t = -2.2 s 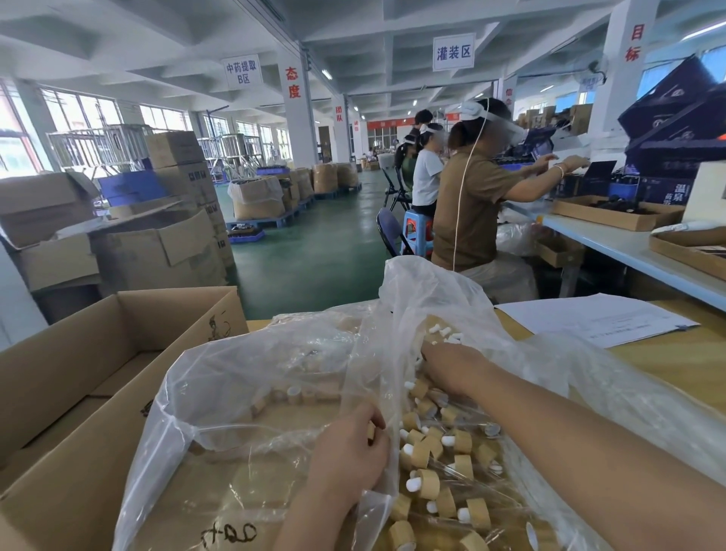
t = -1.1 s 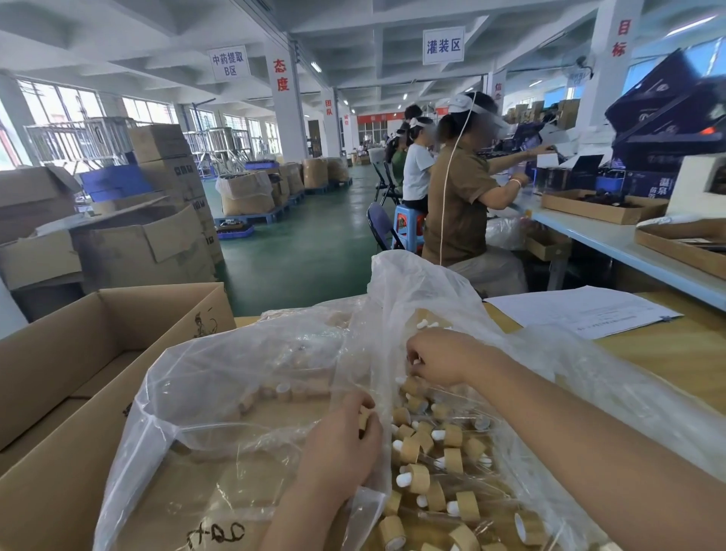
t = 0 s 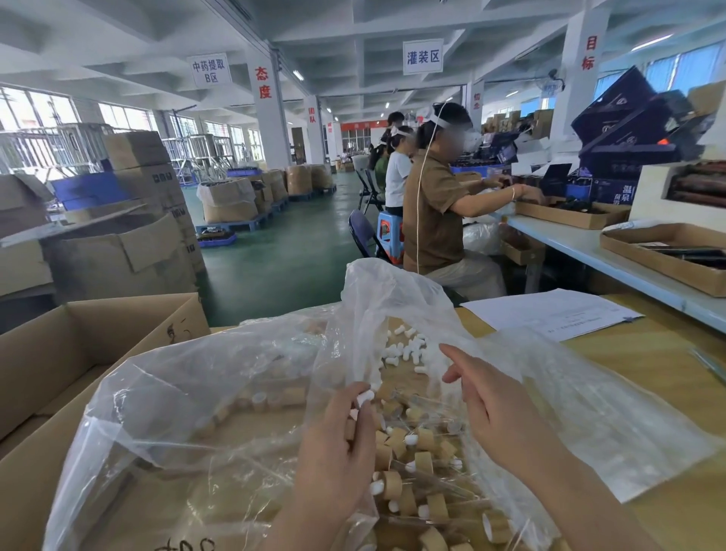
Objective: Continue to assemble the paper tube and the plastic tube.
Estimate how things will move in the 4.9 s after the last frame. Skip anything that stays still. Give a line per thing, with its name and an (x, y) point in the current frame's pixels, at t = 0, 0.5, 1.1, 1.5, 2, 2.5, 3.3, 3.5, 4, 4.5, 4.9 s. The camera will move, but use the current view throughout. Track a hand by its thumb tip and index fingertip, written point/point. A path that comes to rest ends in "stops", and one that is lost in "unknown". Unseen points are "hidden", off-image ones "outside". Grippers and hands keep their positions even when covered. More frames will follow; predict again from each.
tan paper tube collar: (351, 428) (352, 426) (386, 454) (390, 457) (377, 447) (365, 438) (363, 440) (372, 445) hidden hidden hidden
white rubber bulb: (364, 398) (360, 403) (406, 440) (405, 443) (405, 435) (383, 418) (377, 427) hidden hidden hidden hidden
clear dropper tube: hidden hidden (442, 426) (440, 420) (418, 418) (399, 416) (402, 421) (404, 422) (397, 423) (397, 434) hidden
left hand: (365, 403)/(383, 393) (361, 405)/(376, 382) (419, 441)/(426, 421) (425, 441)/(427, 429) (419, 442)/(429, 413) (391, 420)/(403, 405) (393, 419)/(412, 432) (399, 426)/(415, 433) (390, 411)/(384, 452) (392, 416)/(384, 454) (395, 425)/(384, 446)
right hand: (457, 379)/(429, 343) (469, 371)/(455, 339) (452, 370)/(441, 357) (453, 370)/(447, 360) (432, 389)/(407, 393) (407, 418)/(398, 445) (402, 425)/(428, 454) (406, 426)/(428, 454) (402, 435)/(404, 447) (398, 437)/(416, 468) (395, 440)/(412, 481)

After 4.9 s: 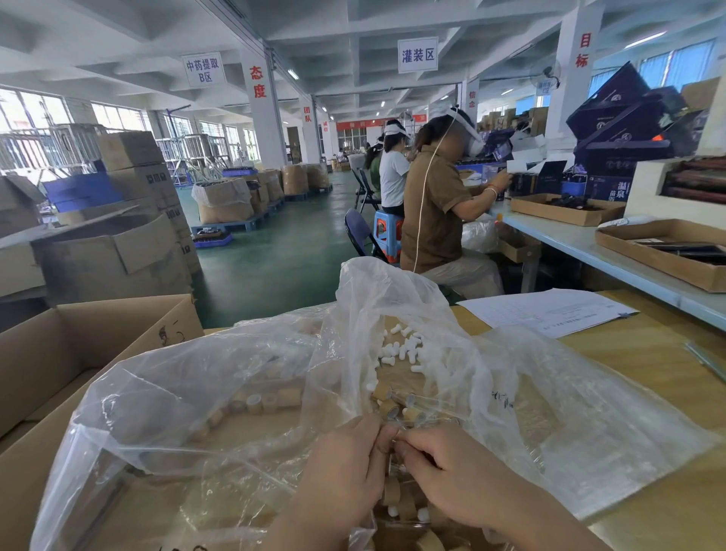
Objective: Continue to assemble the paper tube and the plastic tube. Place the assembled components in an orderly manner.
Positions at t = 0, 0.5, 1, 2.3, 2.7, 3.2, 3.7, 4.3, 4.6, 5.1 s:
tan paper tube collar: hidden hidden hidden hidden (358, 412) (363, 407) (377, 417) (391, 425) stops
left hand: (390, 426)/(380, 447) (386, 419)/(386, 455) (382, 420)/(383, 455) (362, 405)/(374, 427) (368, 414)/(373, 390) (367, 411)/(378, 380) (387, 425)/(389, 391) (380, 418)/(406, 400) (380, 420)/(393, 413) (381, 414)/(385, 427)
right hand: (391, 442)/(408, 483) (390, 444)/(407, 464) (387, 437)/(376, 420) (388, 428)/(410, 453) (394, 421)/(416, 448) (399, 421)/(421, 454) (396, 427)/(415, 454) (399, 427)/(410, 447) (393, 445)/(405, 446) (389, 443)/(381, 410)

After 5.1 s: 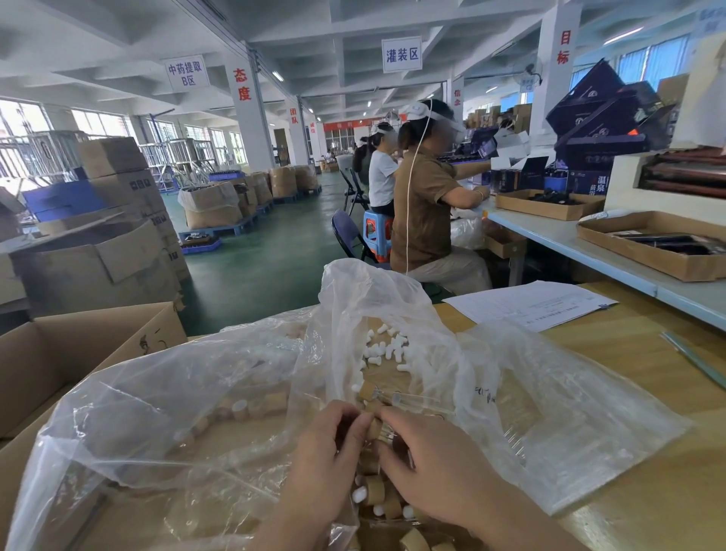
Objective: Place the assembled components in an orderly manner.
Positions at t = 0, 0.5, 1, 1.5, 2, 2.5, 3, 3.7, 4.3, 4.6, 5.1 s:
tan paper tube collar: (372, 428) (378, 444) hidden hidden hidden (383, 437) hidden hidden (371, 422) (357, 419) (358, 434)
left hand: (364, 415)/(368, 427) (371, 418)/(365, 446) (375, 421)/(371, 453) (370, 417)/(377, 451) (375, 417)/(378, 455) (369, 413)/(371, 451) (367, 413)/(373, 456) (376, 417)/(397, 439) (357, 412)/(360, 439) (343, 411)/(351, 420) (345, 418)/(354, 419)
right hand: (371, 443)/(363, 410) (365, 460)/(374, 447) (378, 458)/(397, 461) (369, 446)/(387, 456) (374, 442)/(383, 455) (370, 446)/(364, 422) (377, 427)/(389, 441) (376, 418)/(381, 426) (387, 405)/(382, 398) (392, 412)/(391, 399) (388, 419)/(387, 414)

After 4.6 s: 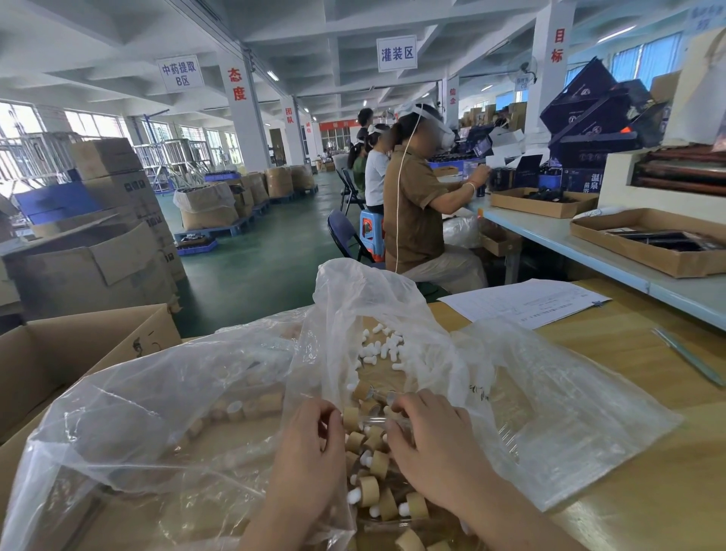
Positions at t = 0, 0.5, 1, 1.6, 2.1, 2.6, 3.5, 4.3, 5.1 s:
tan paper tube collar: (351, 418) (352, 433) (354, 436) (330, 437) stops
left hand: (337, 411)/(345, 419) (339, 418)/(348, 419) (344, 420)/(354, 429) (414, 466)/(417, 460) (406, 465)/(406, 469) (396, 460)/(399, 469) (395, 453)/(397, 470) (217, 434)/(212, 432) (204, 453)/(206, 425)
right hand: (385, 411)/(385, 398) (382, 418)/(381, 413) (381, 422)/(380, 418) (389, 447)/(383, 421) (388, 411)/(381, 412) (437, 430)/(484, 465) outside (526, 521)/(519, 542) (480, 383)/(473, 373)

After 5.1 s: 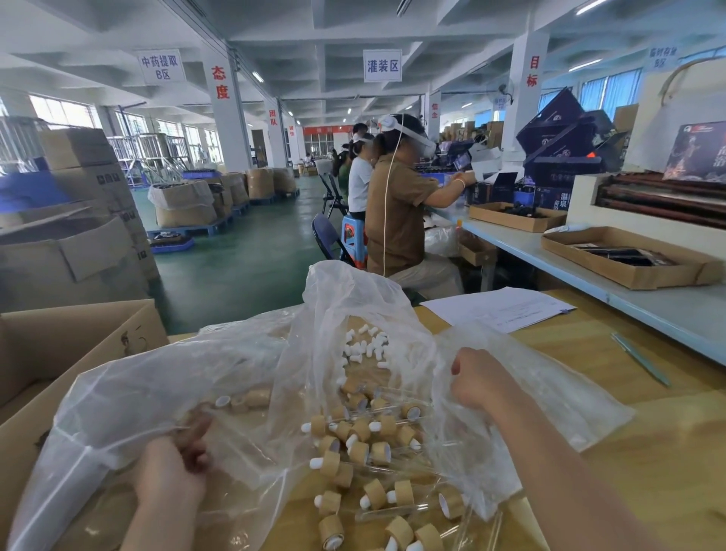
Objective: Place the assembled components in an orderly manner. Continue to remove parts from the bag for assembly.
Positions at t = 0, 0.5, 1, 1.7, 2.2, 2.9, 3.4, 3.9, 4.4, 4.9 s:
tan paper tube collar: hidden hidden hidden hidden hidden (207, 405) (237, 408) (283, 413) (326, 424) hidden
white rubber bulb: hidden hidden hidden hidden hidden hidden hidden (354, 365) (341, 396) (343, 393)
clear dropper tube: hidden hidden hidden hidden (493, 356) hidden hidden (376, 330) (354, 357) (349, 374)
left hand: (195, 446)/(196, 419) (172, 425)/(178, 401) (229, 437)/(232, 414) (201, 439)/(167, 431) (207, 431)/(165, 421) (216, 436)/(194, 423) (210, 407)/(214, 408) (305, 391)/(303, 376) (349, 407)/(351, 392) (344, 397)/(351, 412)
right hand: (460, 380)/(453, 371) (453, 391)/(474, 394) (461, 392)/(455, 399) (455, 399)/(454, 406) (476, 349)/(472, 345) (383, 364)/(377, 363) (381, 357)/(379, 346) (346, 357)/(355, 358) (324, 380)/(344, 399) (346, 381)/(355, 407)

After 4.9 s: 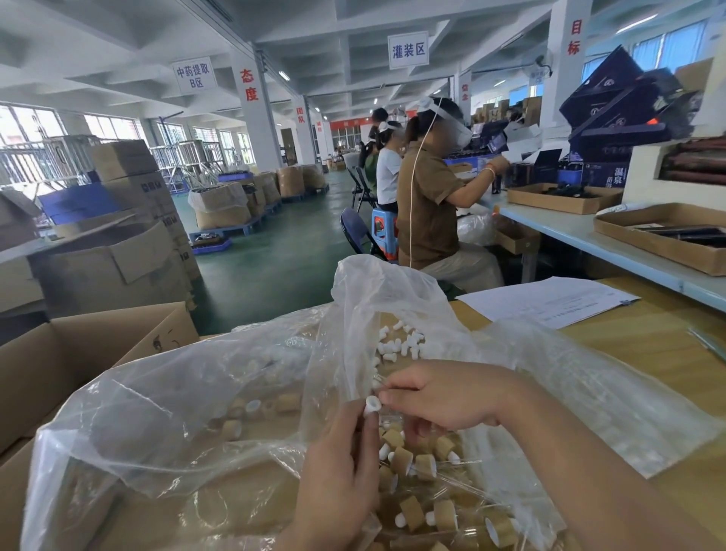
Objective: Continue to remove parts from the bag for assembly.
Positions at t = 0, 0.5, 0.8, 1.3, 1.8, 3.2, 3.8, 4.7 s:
tan paper tube collar: hidden hidden hidden hidden hidden (358, 419) (377, 434) (374, 419)
white rubber bulb: (372, 406) (381, 409) (373, 410) (348, 407) (352, 409) (374, 414) (369, 431) hidden
clear dropper tube: (379, 384) (373, 392) (369, 397) (363, 405) (368, 411) (397, 423) (396, 439) (395, 427)
left hand: (374, 410)/(382, 426) (382, 421)/(392, 414) (375, 419)/(385, 406) (354, 398)/(363, 421) (358, 407)/(368, 425) (375, 419)/(376, 408) (362, 415)/(358, 419) (360, 415)/(375, 425)
right hand: (375, 391)/(387, 421) (390, 391)/(408, 430) (384, 396)/(405, 433) (364, 398)/(390, 427) (362, 400)/(387, 437) (397, 424)/(414, 444) (388, 437)/(414, 458) (395, 427)/(421, 453)

